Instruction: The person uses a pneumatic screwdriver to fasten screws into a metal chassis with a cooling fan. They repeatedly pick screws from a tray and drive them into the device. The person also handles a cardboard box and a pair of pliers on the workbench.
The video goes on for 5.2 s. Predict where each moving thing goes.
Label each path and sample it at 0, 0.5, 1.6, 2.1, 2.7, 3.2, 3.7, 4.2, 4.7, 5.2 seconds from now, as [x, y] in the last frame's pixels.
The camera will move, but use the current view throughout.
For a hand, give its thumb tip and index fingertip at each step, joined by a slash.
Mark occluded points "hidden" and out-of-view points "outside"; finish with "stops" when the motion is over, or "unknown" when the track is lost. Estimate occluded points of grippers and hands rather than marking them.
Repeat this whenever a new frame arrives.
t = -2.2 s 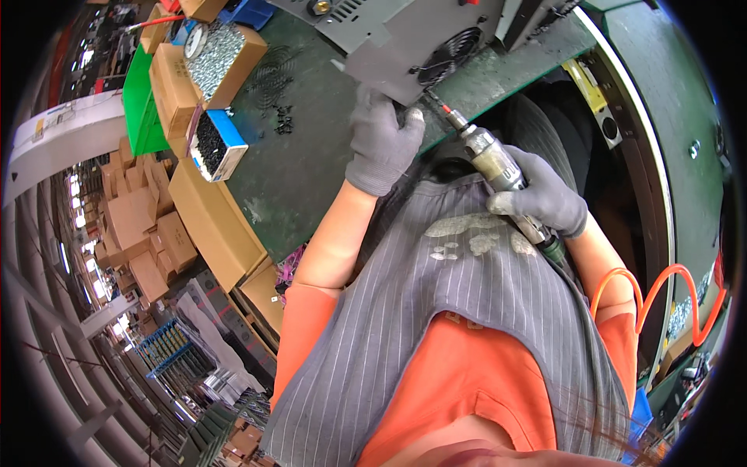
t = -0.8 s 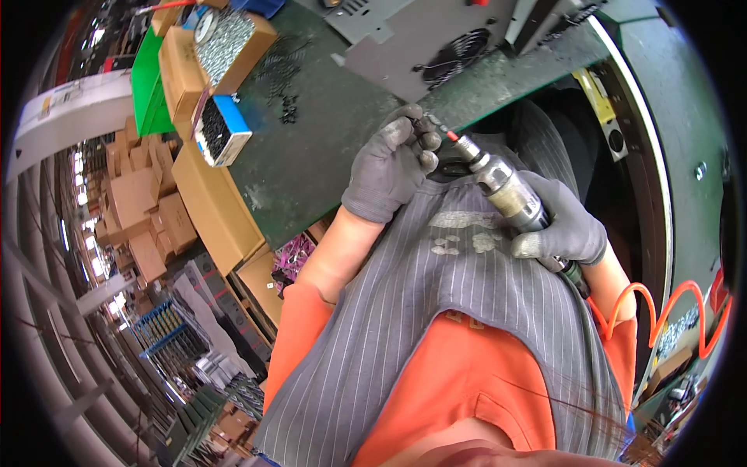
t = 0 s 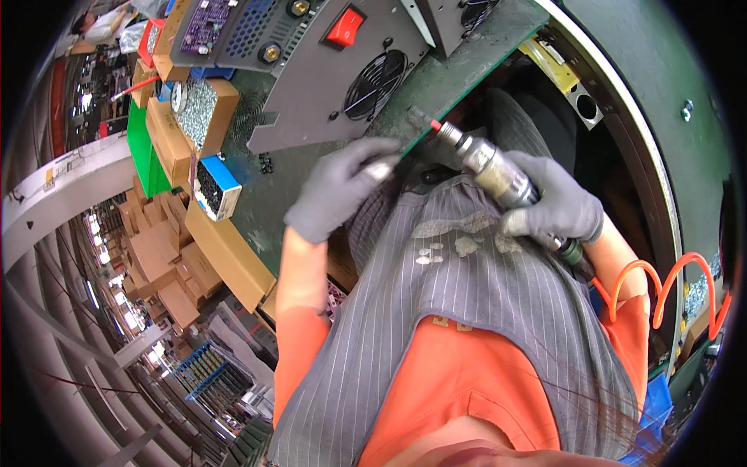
pneumatic screwdriver: [500, 177] [497, 140] [506, 150] [505, 151] [628, 177] [624, 159] [615, 103] stops
grey metal chassis with fan: [321, 70] [318, 63] [315, 64] [315, 64] [315, 64] [303, 56] [308, 51] [306, 44] [316, 52] [302, 54]
small black screw: [416, 112] [414, 72] hidden hidden hidden hidden hidden hidden hidden hidden
left hand: [388, 166]/[391, 144] [363, 71]/[369, 42] [229, 156]/[224, 153] [244, 159]/[242, 159] [258, 147]/[248, 130] [336, 130]/[310, 113] [333, 129]/[313, 111] [336, 133]/[319, 113] [355, 129]/[345, 105] [353, 120]/[347, 100]
right hand: [504, 229]/[492, 176] [496, 180]/[487, 139] [509, 189]/[498, 143] [508, 189]/[498, 143] [621, 205]/[617, 173] [606, 140]/[612, 158] [682, 98]/[699, 103] [710, 225]/[712, 221] [704, 245]/[693, 264] [699, 211]/[689, 234]

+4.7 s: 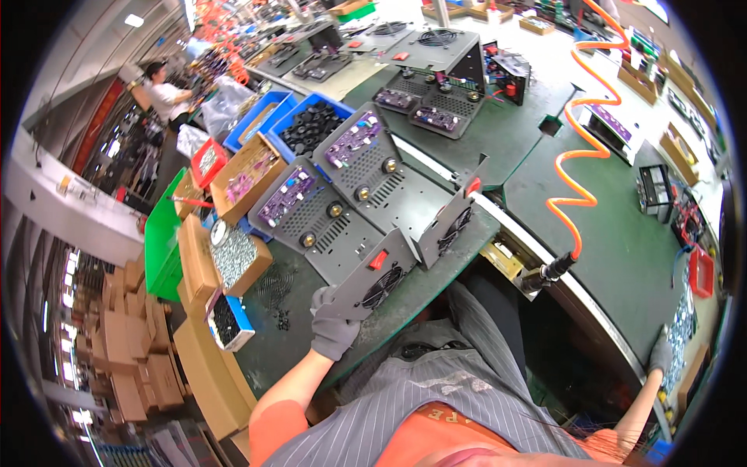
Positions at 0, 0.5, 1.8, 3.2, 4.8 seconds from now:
grey metal chassis with fan: [344, 251] [336, 252] [392, 270] [577, 171] [594, 191]
grey metal chassis with fan: [409, 198] [409, 198] [427, 173] [512, 127] [547, 145]
left hand: [357, 312]/[353, 292] [357, 305]/[355, 289] [431, 209]/[412, 207] [547, 86]/[554, 89] [295, 176]/[298, 167]
right hand: [665, 325]/[661, 347] [649, 306]/[647, 329] [591, 241]/[588, 259] [605, 268]/[595, 250] [648, 278]/[647, 272]

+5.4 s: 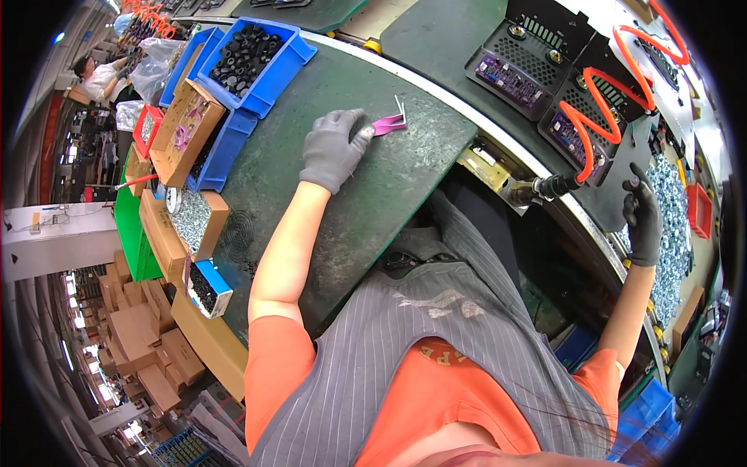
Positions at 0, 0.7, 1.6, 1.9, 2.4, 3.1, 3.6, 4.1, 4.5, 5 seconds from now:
pink-sleeved metal bracket: [388, 121] [385, 124] [439, 92] [489, 30] hidden hidden hidden hidden hidden hidden
pink-sleeved metal bracket: [386, 130] [386, 135] [436, 98] [424, 103] [405, 111] [380, 122] [380, 122] [386, 105] hidden hidden
left hand: [370, 129]/[359, 111] [370, 150]/[363, 130] [412, 100]/[409, 92] [481, 17]/[484, 10] [510, 16]/[514, 11] [338, 138]/[334, 117] [341, 146]/[332, 130] [370, 110]/[366, 107] [536, 52]/[533, 36] [532, 63]/[531, 48]
right hand: [640, 181]/[631, 165] [529, 98]/[517, 87] [542, 61]/[531, 47] [543, 35]/[536, 19] [528, 31]/[522, 22] [509, 33]/[531, 40] [512, 37]/[521, 38] [605, 92]/[595, 80] [605, 107]/[601, 92] [591, 89]/[586, 78]

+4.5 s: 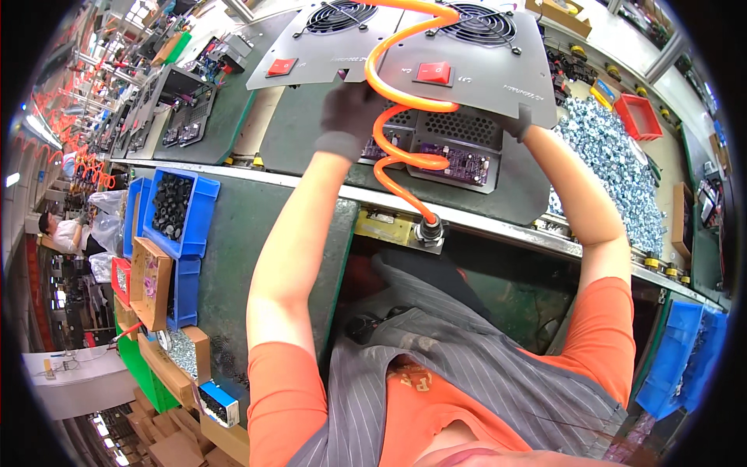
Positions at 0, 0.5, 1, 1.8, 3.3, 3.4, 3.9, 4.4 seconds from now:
flat cardboard sheet: hidden hidden hidden hidden [265, 407] [265, 400] [261, 418] [258, 466]
left hand: [382, 97]/[375, 82] [394, 103]/[389, 88] [303, 172]/[299, 155] [271, 290]/[264, 274] [298, 441]/[299, 441] [297, 434]/[299, 439] [281, 447]/[285, 455] outside
right hand: [485, 97]/[475, 85] [463, 90]/[455, 81] [406, 92]/[402, 85] [403, 86]/[404, 80] [296, 364]/[301, 352] stops

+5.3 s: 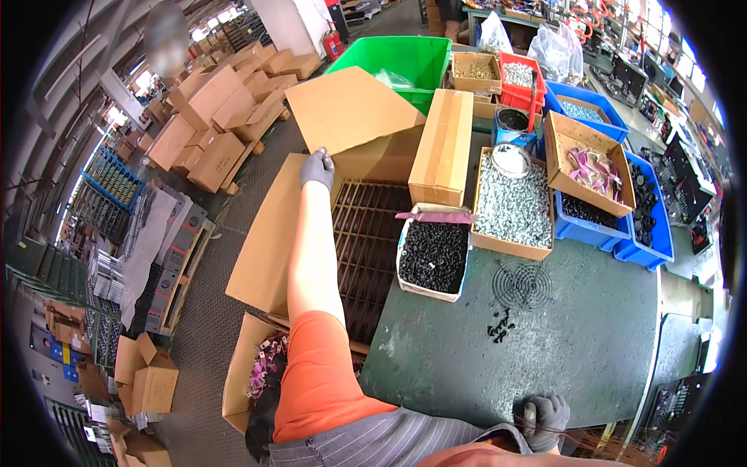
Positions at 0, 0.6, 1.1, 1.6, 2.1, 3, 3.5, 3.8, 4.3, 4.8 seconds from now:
flat cardboard sheet: [353, 110] [369, 93] hidden hidden hidden hidden [363, 99] stops
cardboard divider grid: [368, 251] [368, 251] [368, 251] [353, 277] [346, 272] [343, 258] [339, 255] [338, 241] stops
left hand: [320, 148]/[323, 147] [352, 131]/[355, 132] [342, 257]/[337, 253] [333, 325]/[329, 326] [329, 321]/[321, 317] [336, 308]/[328, 301] [330, 303]/[320, 306] [326, 307]/[317, 313] [323, 306]/[314, 312] [330, 304]/[321, 309]

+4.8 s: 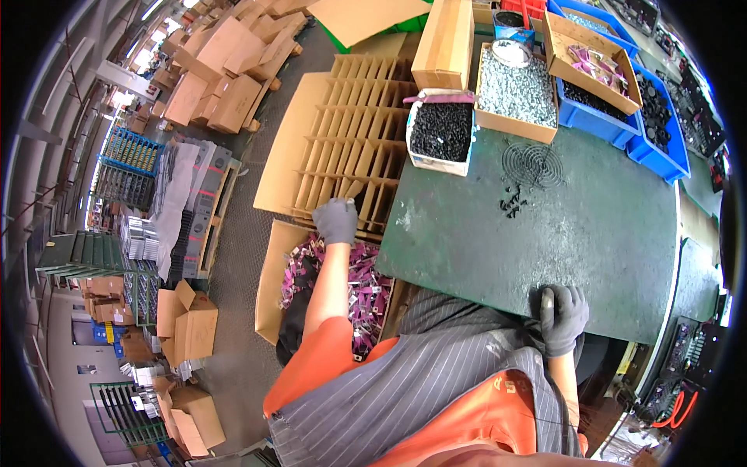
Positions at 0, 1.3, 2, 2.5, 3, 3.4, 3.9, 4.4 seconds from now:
cardboard divider grid: [356, 138] [265, 57] outside outside stops
left hand: [352, 201]/[344, 208] [224, 112]/[217, 125] [328, 8]/[303, 8] [347, 39]/[340, 41] [352, 61]/[356, 48] [603, 261]/[617, 250] [615, 318]/[637, 298] [608, 316]/[627, 295]
right hand: [547, 295]/[553, 293] [546, 295]/[552, 292] [538, 314]/[546, 309] [542, 310]/[549, 306] [538, 296]/[547, 291] [567, 306]/[557, 302] [598, 351]/[587, 348] [609, 399]/[598, 395]

